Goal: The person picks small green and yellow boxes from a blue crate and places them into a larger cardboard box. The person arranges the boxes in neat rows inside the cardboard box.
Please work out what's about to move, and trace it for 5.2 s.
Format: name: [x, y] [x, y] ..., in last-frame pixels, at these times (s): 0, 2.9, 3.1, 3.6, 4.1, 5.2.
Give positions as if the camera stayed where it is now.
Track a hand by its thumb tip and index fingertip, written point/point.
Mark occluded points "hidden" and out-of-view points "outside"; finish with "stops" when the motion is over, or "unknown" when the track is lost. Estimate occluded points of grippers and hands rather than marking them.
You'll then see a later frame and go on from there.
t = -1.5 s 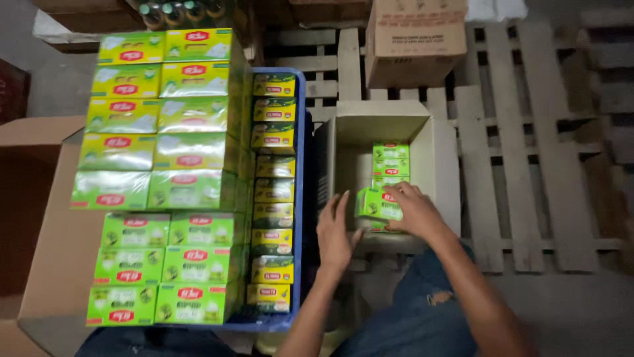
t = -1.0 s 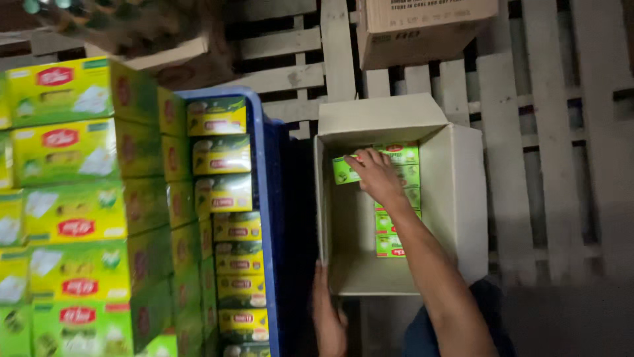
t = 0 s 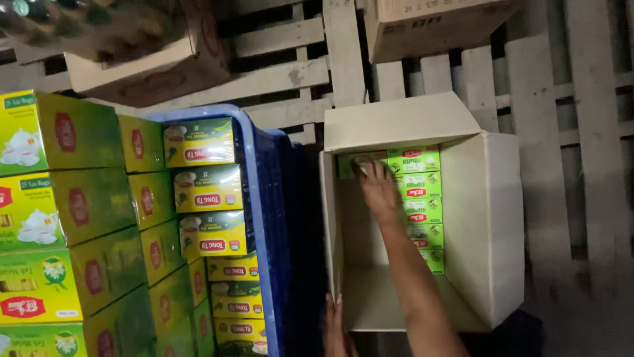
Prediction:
small green tea box: [362, 165] [378, 165] stops
small green tea box: hidden outside outside outside [401, 296] [374, 179]
left hand: [341, 334]/[339, 296] outside outside outside [399, 326]/[371, 267] [363, 300]/[340, 264]
right hand: [372, 187]/[352, 160] [405, 273]/[397, 253] [415, 296]/[403, 270] outside [410, 310]/[394, 262] [385, 197]/[373, 185]

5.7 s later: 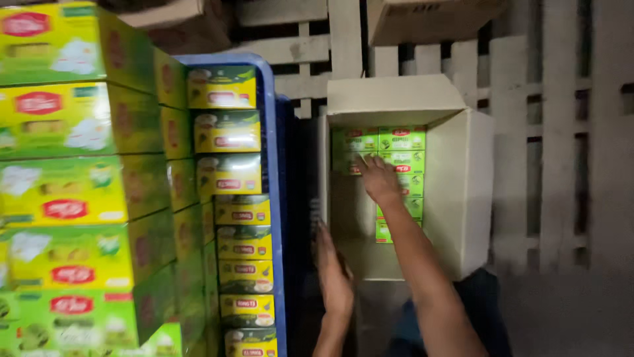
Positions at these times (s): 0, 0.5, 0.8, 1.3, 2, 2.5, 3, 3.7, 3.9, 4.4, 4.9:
small green tea box: [71, 319] [71, 319] [71, 319] [112, 285] [115, 305] [309, 354] [397, 268] [359, 188] [355, 185] [357, 181] [363, 187]
left hand: [338, 271]/[323, 226] outside/[370, 325] outside [153, 296]/[67, 275] [120, 295]/[47, 277] [290, 333]/[275, 298] [378, 281]/[383, 237] [338, 277]/[324, 229] [340, 280]/[325, 230] [340, 280]/[324, 230] [349, 294]/[349, 249]
right hand: [372, 177]/[357, 157] [386, 203]/[367, 183] [362, 244]/[351, 223] [377, 260]/[373, 236] [367, 277]/[362, 255] [414, 303]/[405, 274] [395, 277]/[388, 230] [365, 204]/[352, 170] [362, 197]/[349, 177] [367, 192]/[344, 170] [400, 200]/[380, 179]

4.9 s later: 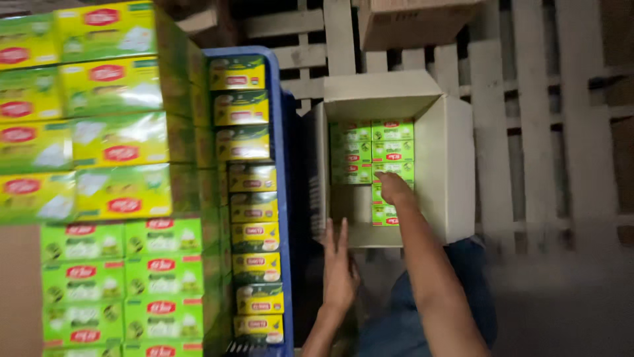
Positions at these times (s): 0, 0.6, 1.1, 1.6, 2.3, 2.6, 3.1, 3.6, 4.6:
small green tea box: [69, 354] [69, 354] [69, 354] [106, 345] outside outside [381, 230] [374, 182] [359, 191]
left hand: [347, 264]/[345, 220] outside/[310, 349] outside/[42, 352] outside/[50, 333] outside outside/[185, 328] [375, 255]/[359, 205] [340, 225]/[325, 195] [345, 256]/[333, 208]
right hand: [394, 189]/[375, 171] [364, 212]/[357, 192] [358, 236]/[350, 212] [359, 237]/[352, 211] [359, 227]/[351, 211] [375, 232]/[372, 208] [392, 255]/[377, 204] [386, 200]/[371, 169] [366, 202]/[355, 181]

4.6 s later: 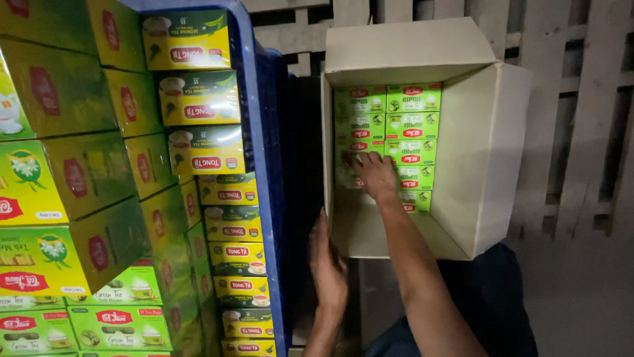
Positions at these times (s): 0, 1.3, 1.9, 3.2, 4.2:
small green tea box: outside outside outside outside [394, 200]
left hand: [337, 267]/[323, 214] outside outside outside [367, 242]/[339, 200]
right hand: [366, 186]/[355, 160] [352, 196]/[354, 175] [358, 211]/[352, 191] [365, 233]/[358, 208] [408, 211]/[402, 166]

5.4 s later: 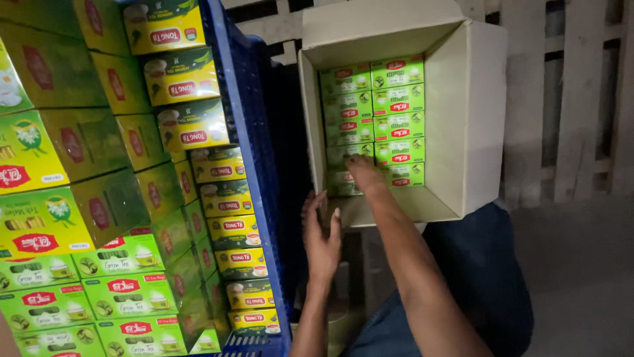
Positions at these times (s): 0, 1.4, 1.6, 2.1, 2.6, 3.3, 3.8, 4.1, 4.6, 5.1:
small green tea box: [59, 343] [59, 343] [59, 343] [59, 343] [94, 324] outside outside outside [381, 224] [400, 87]
left hand: [336, 211]/[325, 193] [351, 226]/[333, 198] [367, 282]/[355, 241] outside [117, 329]/[48, 312] [101, 353]/[22, 338] outside outside/[192, 304] [374, 233]/[356, 180] [371, 216]/[350, 192]
right hand: [359, 189]/[346, 164] [368, 185]/[359, 167] [364, 170]/[355, 154] [354, 201]/[344, 176] [357, 199]/[355, 173] [359, 194]/[355, 169] [360, 211]/[356, 189] [367, 276]/[350, 234] [391, 222]/[384, 177] [425, 110]/[385, 77]

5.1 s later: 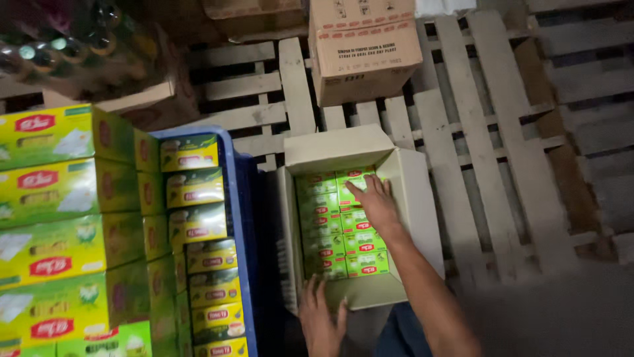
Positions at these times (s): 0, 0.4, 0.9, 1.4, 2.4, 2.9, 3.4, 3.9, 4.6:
small green tea box: [359, 190] [360, 179] stops
small green tea box: outside outside outside outside outside outside outside outside [356, 334]
left hand: [344, 301]/[324, 278] [346, 306]/[329, 286] [347, 309]/[331, 285] [343, 303]/[332, 283] outside outside outside outside outside/[332, 305]
right hand: [381, 207]/[348, 182] [370, 194]/[347, 173] [368, 193]/[353, 173] [367, 204]/[360, 176] [332, 296]/[328, 279] [336, 306]/[328, 280] [334, 309]/[330, 281] [338, 314]/[333, 290] outside/[354, 313]

